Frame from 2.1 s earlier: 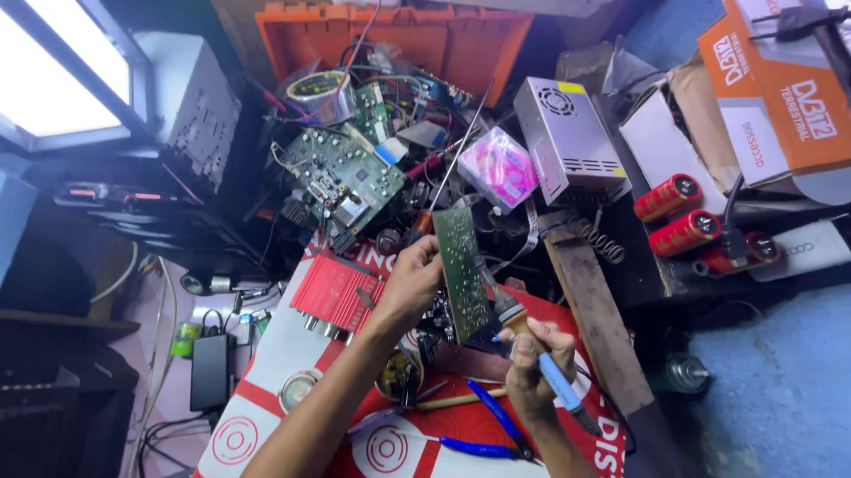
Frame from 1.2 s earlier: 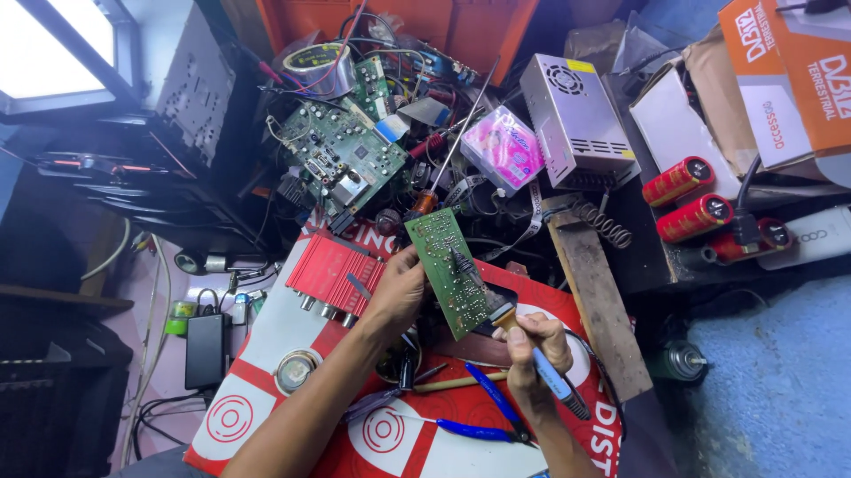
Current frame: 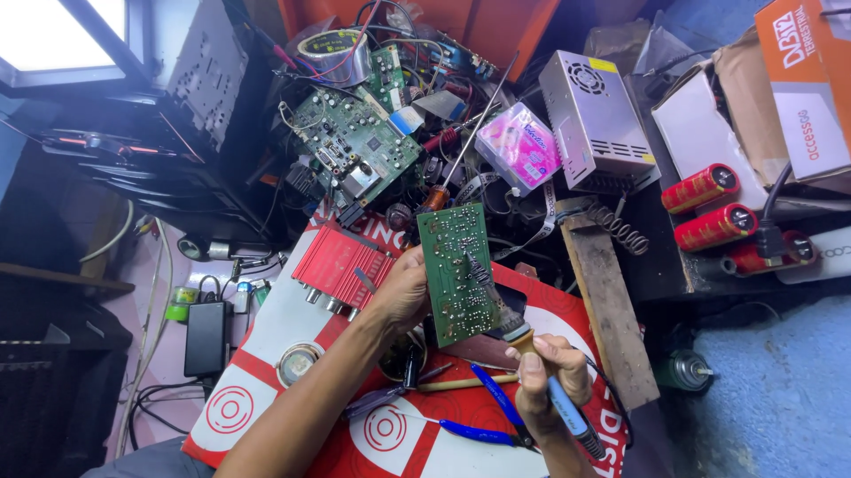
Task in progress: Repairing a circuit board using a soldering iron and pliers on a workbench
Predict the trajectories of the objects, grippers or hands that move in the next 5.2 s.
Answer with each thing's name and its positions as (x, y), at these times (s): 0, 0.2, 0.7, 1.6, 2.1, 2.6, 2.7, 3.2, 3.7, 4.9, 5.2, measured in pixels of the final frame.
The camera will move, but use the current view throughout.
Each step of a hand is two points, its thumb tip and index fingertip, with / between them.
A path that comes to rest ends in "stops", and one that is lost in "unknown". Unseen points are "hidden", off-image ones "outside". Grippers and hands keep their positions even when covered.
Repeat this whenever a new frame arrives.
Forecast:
green and yellow circuit board: (459, 274) (458, 275) (457, 274) (495, 262) (531, 272) (521, 274) (526, 280) (523, 278) (519, 272) stops
blue-handled soldering iron: (528, 348) (535, 347) (531, 351) (535, 271) (558, 282) (551, 288) (556, 294) (558, 295) (556, 290) stops
metal tweezers: (366, 281) (366, 281) (366, 281) (366, 281) (366, 281) (366, 281) (366, 281) (366, 281) (366, 281) (366, 281) (404, 297)
left hand: (461, 267)/(466, 259) (460, 268)/(466, 260) (463, 267)/(470, 257) (467, 257)/(471, 249) (461, 284)/(464, 286) (436, 284)/(435, 279) (417, 301)/(415, 294) (407, 317)/(414, 313) (392, 326)/(395, 320) (425, 349)/(421, 348) (423, 307)/(421, 307)
right hand: (533, 356)/(538, 352) (542, 351)/(545, 345) (536, 359)/(544, 352) (479, 317)/(529, 277) (505, 324)/(553, 283) (508, 322)/(547, 288) (505, 330)/(547, 291) (507, 323)/(542, 290) (510, 318)/(545, 285) stops

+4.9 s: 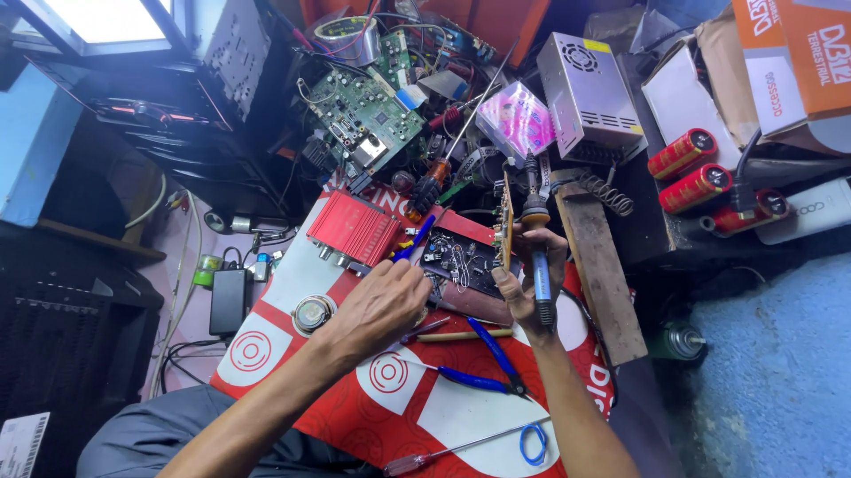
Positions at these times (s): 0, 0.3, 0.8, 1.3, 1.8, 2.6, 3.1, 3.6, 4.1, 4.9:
green and yellow circuit board: (505, 224) (506, 223) (506, 219) (506, 220) (509, 218) (531, 217) (513, 212) (502, 211) (519, 219) (494, 223)
blue-handled soldering iron: (537, 239) (537, 237) (540, 234) (541, 234) (544, 234) (561, 230) (539, 221) (522, 221) (541, 238) (520, 230)
metal tweezers: (359, 268) (400, 254) (403, 256) (401, 251) (412, 242) (445, 238) (458, 200) (433, 179) (431, 191) (436, 236)
left hand: (419, 300)/(414, 299) (418, 265)/(417, 264) (430, 277)/(424, 268) (424, 270)/(414, 259) (441, 256)/(433, 247) (478, 262)/(464, 249) (479, 206)/(483, 203) (451, 199)/(444, 173) (445, 214)/(463, 186) (474, 245)/(475, 220)
right hand: (493, 266)/(528, 236) (493, 266)/(530, 235) (492, 263)/(530, 234) (492, 261)/(529, 231) (493, 261)/(532, 231) (512, 255)/(553, 232) (502, 252)/(532, 228) (506, 250)/(523, 211) (523, 241)/(525, 206) (504, 250)/(518, 218)

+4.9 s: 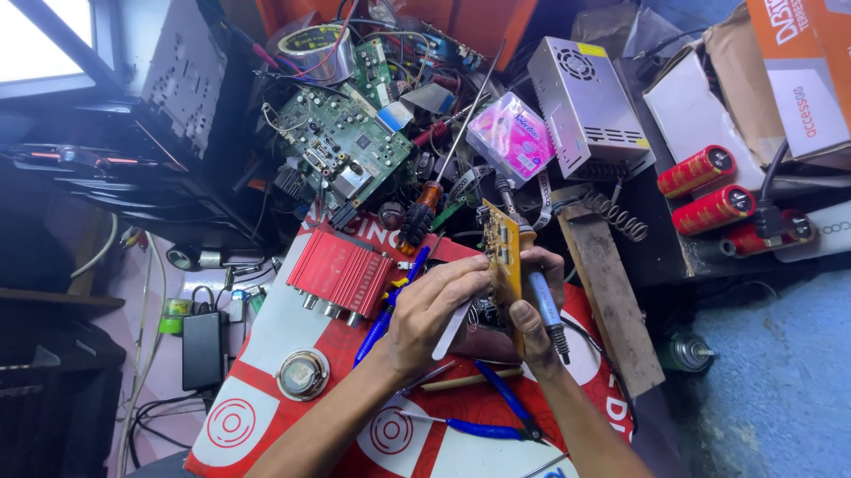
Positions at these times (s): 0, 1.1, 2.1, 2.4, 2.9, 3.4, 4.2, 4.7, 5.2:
green and yellow circuit board: (503, 266) (496, 257) (480, 283) (475, 284) (475, 284) (480, 301) (471, 310) (472, 308) (487, 308)
blue-handled soldering iron: (533, 272) (534, 264) (534, 260) (529, 271) (580, 281) (599, 307) (579, 330) stops
metal tweezers: (455, 323) (443, 317) (409, 248) (413, 247) (408, 245) (410, 248) (419, 250) (422, 250) (440, 266)
left hand: (490, 309)/(489, 276) (486, 288)/(476, 278) (447, 248)/(449, 248) (450, 249)/(450, 249) (445, 248)/(449, 246) (449, 256)/(450, 256) (449, 265)/(452, 269) (451, 263)/(456, 265) (478, 281)/(475, 281)
right hand: (518, 299)/(528, 256) (495, 300)/(528, 257) (468, 289)/(515, 259) (501, 289)/(509, 276) (596, 277)/(584, 271) (625, 311)/(608, 298) (597, 330)/(583, 330) (604, 335)/(591, 326) (586, 341)/(591, 333)

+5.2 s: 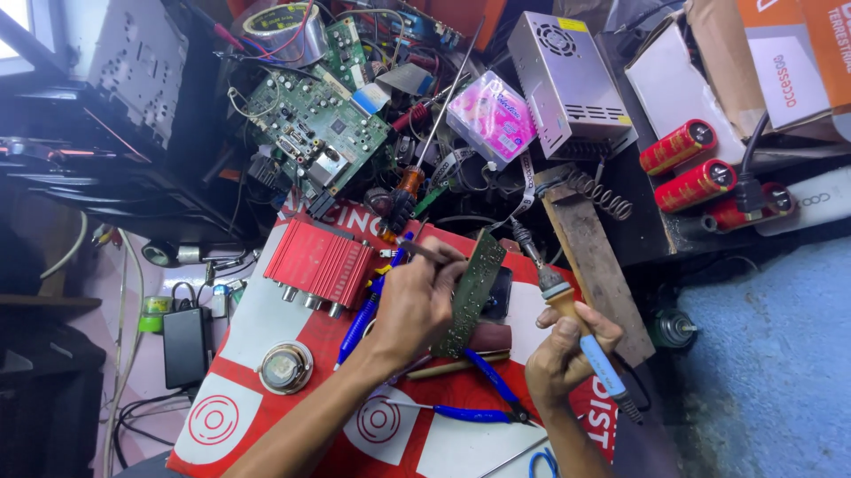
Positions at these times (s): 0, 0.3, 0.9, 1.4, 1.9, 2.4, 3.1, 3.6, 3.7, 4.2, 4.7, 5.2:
green and yellow circuit board: (471, 292) (476, 291) (491, 280) (522, 294) (473, 289) (464, 293) stops
blue-handled soldering iron: (569, 315) (575, 318) (541, 301) (586, 292) (557, 317) (563, 302) (557, 310) (552, 311) (546, 317) (519, 354) stops
metal tweezers: (422, 251) (419, 252) (414, 277) (469, 406) (402, 247) (401, 243) stops
left hand: (461, 265)/(458, 265) (458, 265)/(460, 268) (465, 277)/(469, 270) (498, 355)/(508, 339) (441, 250)/(445, 251) stops
right hand: (571, 322)/(577, 313) (579, 333)/(581, 323) (497, 320)/(540, 302) (574, 331)/(579, 316) (554, 328)/(561, 311) (564, 300)/(569, 289) (577, 308)/(562, 301) (568, 306)/(554, 299) (554, 313)/(552, 308) (507, 355)/(520, 351) stops

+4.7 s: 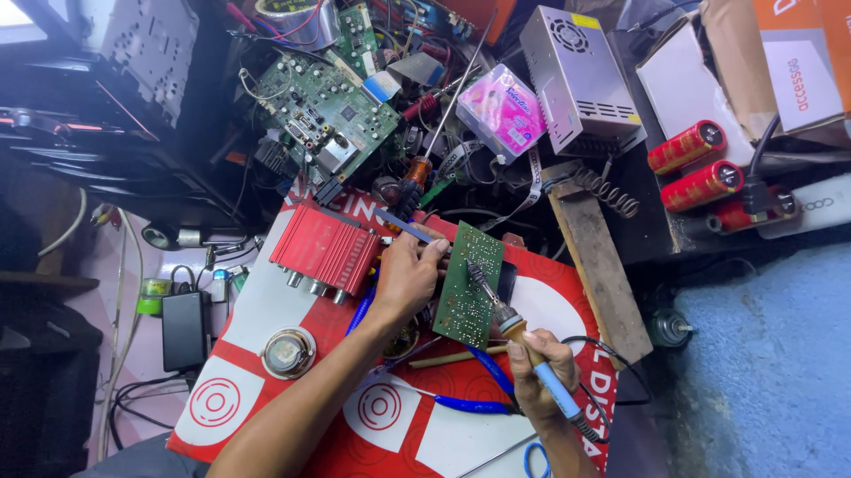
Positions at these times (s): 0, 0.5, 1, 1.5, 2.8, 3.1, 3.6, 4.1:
blue-handled soldering iron: (525, 345) (522, 347) (515, 349) (514, 348) (545, 329) (549, 322) stops
right hand: (517, 349)/(527, 342) (515, 350)/(523, 347) (506, 351)/(515, 347) (505, 350)/(514, 350) (558, 322)/(550, 322) (567, 314)/(552, 322) stops

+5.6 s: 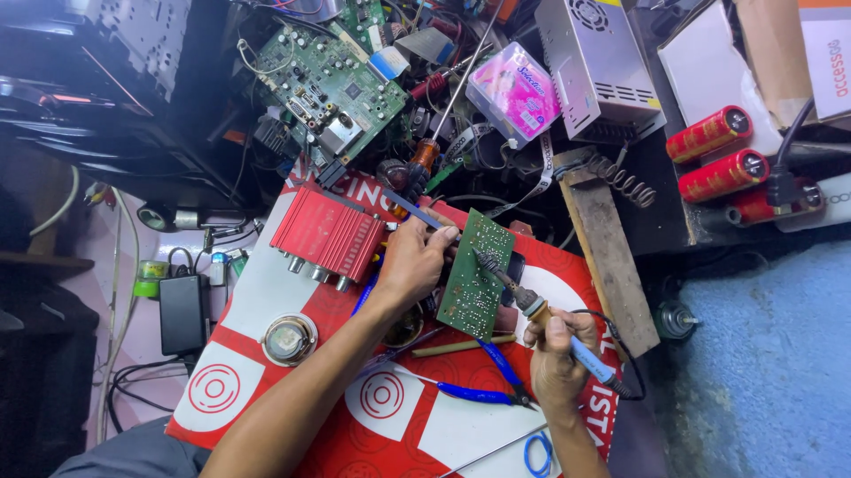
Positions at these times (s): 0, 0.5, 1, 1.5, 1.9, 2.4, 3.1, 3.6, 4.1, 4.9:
blue-handled soldering iron: (549, 323) (530, 337) (530, 338) (543, 327) (552, 322) (551, 322) (542, 326) (536, 333) stops
right hand: (554, 321)/(557, 319) (524, 341)/(529, 337) (524, 343)/(527, 340) (551, 331)/(549, 321) (564, 320)/(556, 319) (560, 317)/(558, 323) (544, 330)/(549, 325) (529, 336)/(538, 336) stops

